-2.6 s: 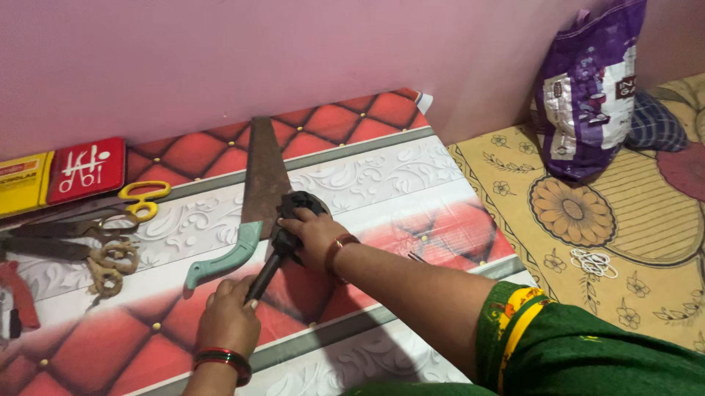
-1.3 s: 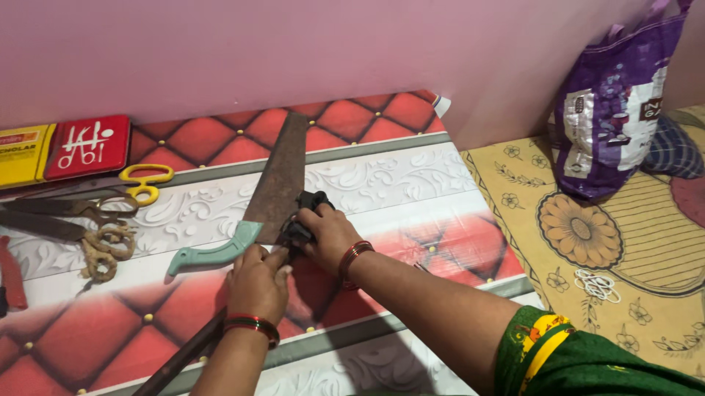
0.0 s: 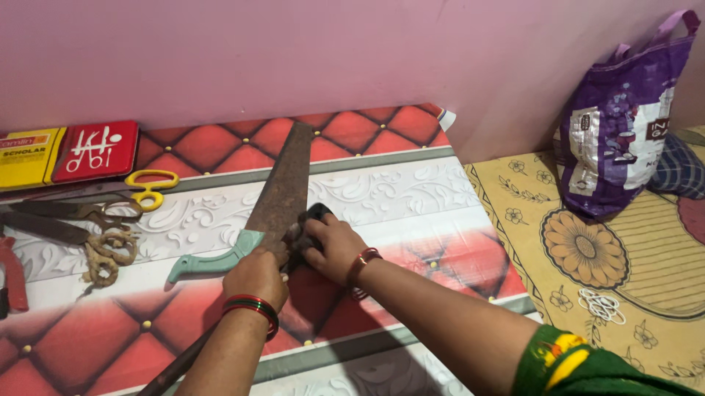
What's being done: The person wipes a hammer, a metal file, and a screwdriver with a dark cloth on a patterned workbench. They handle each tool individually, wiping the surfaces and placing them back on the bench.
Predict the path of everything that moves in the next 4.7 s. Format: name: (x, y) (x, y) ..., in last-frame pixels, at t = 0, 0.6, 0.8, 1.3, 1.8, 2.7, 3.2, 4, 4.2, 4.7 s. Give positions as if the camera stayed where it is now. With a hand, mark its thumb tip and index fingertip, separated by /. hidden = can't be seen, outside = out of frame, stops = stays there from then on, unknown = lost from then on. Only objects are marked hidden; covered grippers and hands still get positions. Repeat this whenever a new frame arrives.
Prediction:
dark cloth: (311, 227) (311, 228) (307, 223) (311, 230) (295, 226) (297, 229) (297, 228) (301, 231) (322, 239) (316, 240)
right hand: (306, 251)/(307, 231) (308, 259)/(312, 242) (303, 247)/(307, 232) (317, 266)/(316, 249) (299, 261)/(291, 243) (295, 235)/(298, 223) (295, 234)/(301, 222) (302, 237)/(310, 222) (317, 265)/(318, 244) (317, 276)/(309, 257)

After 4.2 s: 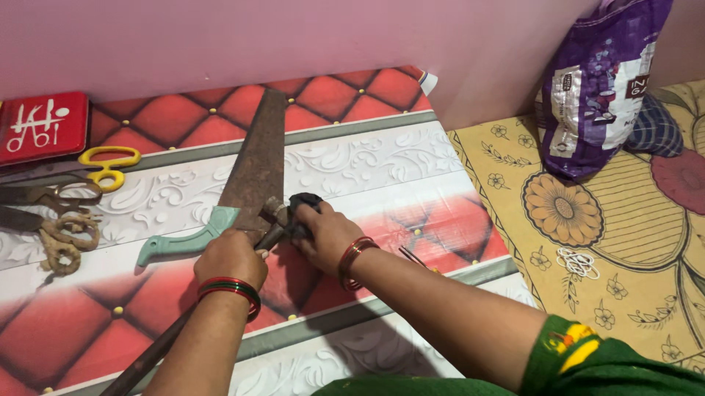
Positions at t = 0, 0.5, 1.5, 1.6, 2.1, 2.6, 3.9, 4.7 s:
claw hammer with dark handle: (209, 295) (205, 297) (205, 298) (208, 292) (243, 272) (258, 265) (245, 260) (246, 275)
dark cloth: (303, 212) (297, 214) (286, 213) (292, 211) (321, 192) (285, 193) (303, 210) (282, 217)
left hand: (263, 255)/(256, 242) (262, 256)/(259, 240) (264, 254)/(260, 228) (266, 256)/(260, 228) (266, 243)/(261, 226) (271, 253)/(273, 227) (269, 248)/(256, 231) (258, 226)/(263, 211)
right hand: (299, 240)/(299, 218) (299, 251)/(290, 232) (298, 242)/(285, 214) (301, 248)/(288, 222) (321, 212)/(317, 194) (282, 216)/(275, 187) (306, 234)/(304, 211) (277, 233)/(286, 201)

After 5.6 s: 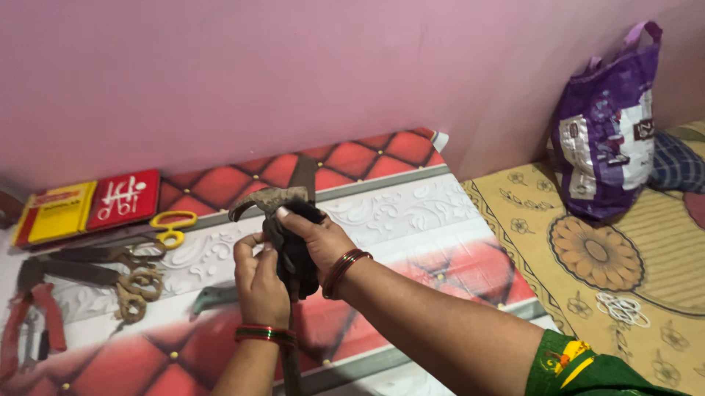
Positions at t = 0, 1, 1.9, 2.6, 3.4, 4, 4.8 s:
claw hammer with dark handle: (282, 288) (276, 249) (262, 221) (222, 242) (234, 263) (259, 328) (204, 342)
dark cloth: (295, 242) (270, 196) (287, 241) (307, 289) (326, 297) (348, 295) (348, 295)
left hand: (269, 245)/(270, 235) (247, 232)/(240, 179) (266, 216)/(250, 196) (241, 235)/(230, 229) (250, 245)/(243, 239) (246, 281)/(239, 281) (208, 316)/(209, 316)
right hand: (283, 210)/(284, 213) (233, 214)/(233, 182) (262, 263)/(262, 242) (285, 315)/(291, 291) (306, 304)/(303, 273) (286, 345)/(275, 336) (212, 373)/(220, 377)

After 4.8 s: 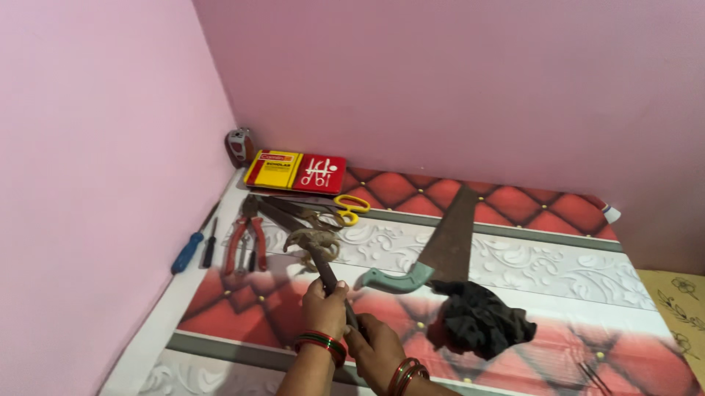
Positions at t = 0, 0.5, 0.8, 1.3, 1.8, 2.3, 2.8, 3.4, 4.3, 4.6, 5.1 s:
claw hammer with dark handle: (338, 299) (309, 285) (300, 277) (297, 267) (280, 276) (267, 293) (258, 297) (263, 288) (258, 280) stops
dark cloth: (485, 319) (485, 319) (485, 319) (485, 319) (485, 319) (485, 319) (485, 319) (485, 319) (485, 319) (504, 320) (481, 327)
left hand: (343, 280)/(341, 280) (322, 291)/(313, 270) (317, 285)/(307, 262) (316, 284)/(303, 262) (305, 280)/(292, 277) (294, 291)/(282, 295) (275, 290)/(268, 303) (257, 284)/(260, 305) (377, 296)/(378, 304) (419, 315)/(419, 321) (449, 327)/(428, 302)
right hand: (346, 327)/(346, 334) (315, 311)/(318, 311) (305, 298)/(307, 297) (309, 300)/(313, 292) (299, 313)/(301, 301) (303, 324)/(305, 318) (298, 312)/(290, 293) (291, 301)/(286, 275) (391, 305)/(389, 290) (474, 312)/(465, 288) (486, 317)/(484, 312)

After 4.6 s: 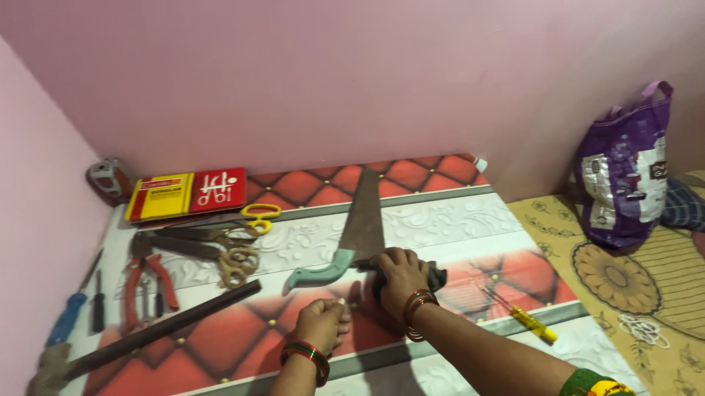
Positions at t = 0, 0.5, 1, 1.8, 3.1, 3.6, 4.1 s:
dark cloth: (405, 280) (389, 294) (402, 281) (437, 243) (412, 220) (436, 214) (462, 212)
left hand: (342, 302)/(343, 307) (371, 302)/(349, 286) (375, 274)/(385, 258) (403, 253)/(401, 242) (367, 277)/(345, 252) (387, 270)/(356, 238) (419, 258)/(395, 218)
right hand: (385, 282)/(373, 263) (396, 282)/(393, 278) (415, 286)/(408, 266) (404, 268)/(419, 229) (397, 241)/(394, 218) (424, 230)/(430, 202) (437, 211)/(454, 196)

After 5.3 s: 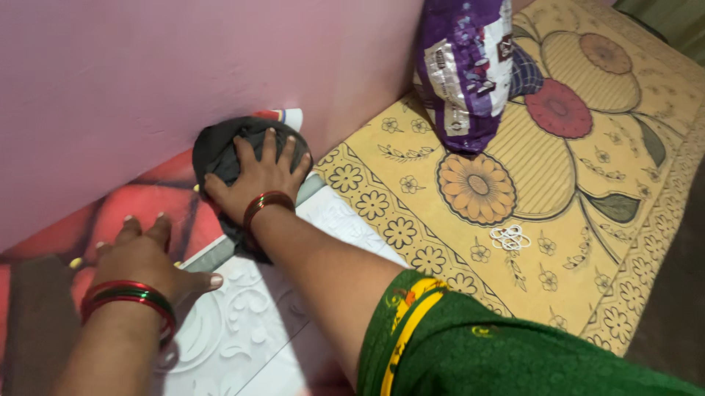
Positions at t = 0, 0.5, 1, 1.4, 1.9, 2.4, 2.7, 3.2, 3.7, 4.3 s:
dark cloth: (249, 172) (229, 160) (157, 177) (128, 189) (109, 234) (80, 320) (131, 276) (43, 296) outside outside
rusty hand saw with green handle: (39, 335) (39, 335) (39, 335) (39, 335) outside outside outside outside outside outside
left hand: (221, 286)/(164, 215) (220, 269)/(147, 222) (170, 266)/(101, 244) (139, 291)/(56, 284) (130, 340)/(19, 346) outside outside outside outside outside
right hand: (208, 185)/(241, 138) (193, 177)/(212, 131) (125, 212)/(124, 158) (111, 217)/(94, 175) (92, 266)/(71, 225) (105, 350)/(59, 318) (119, 292)/(117, 243) (17, 323)/(5, 278) outside outside

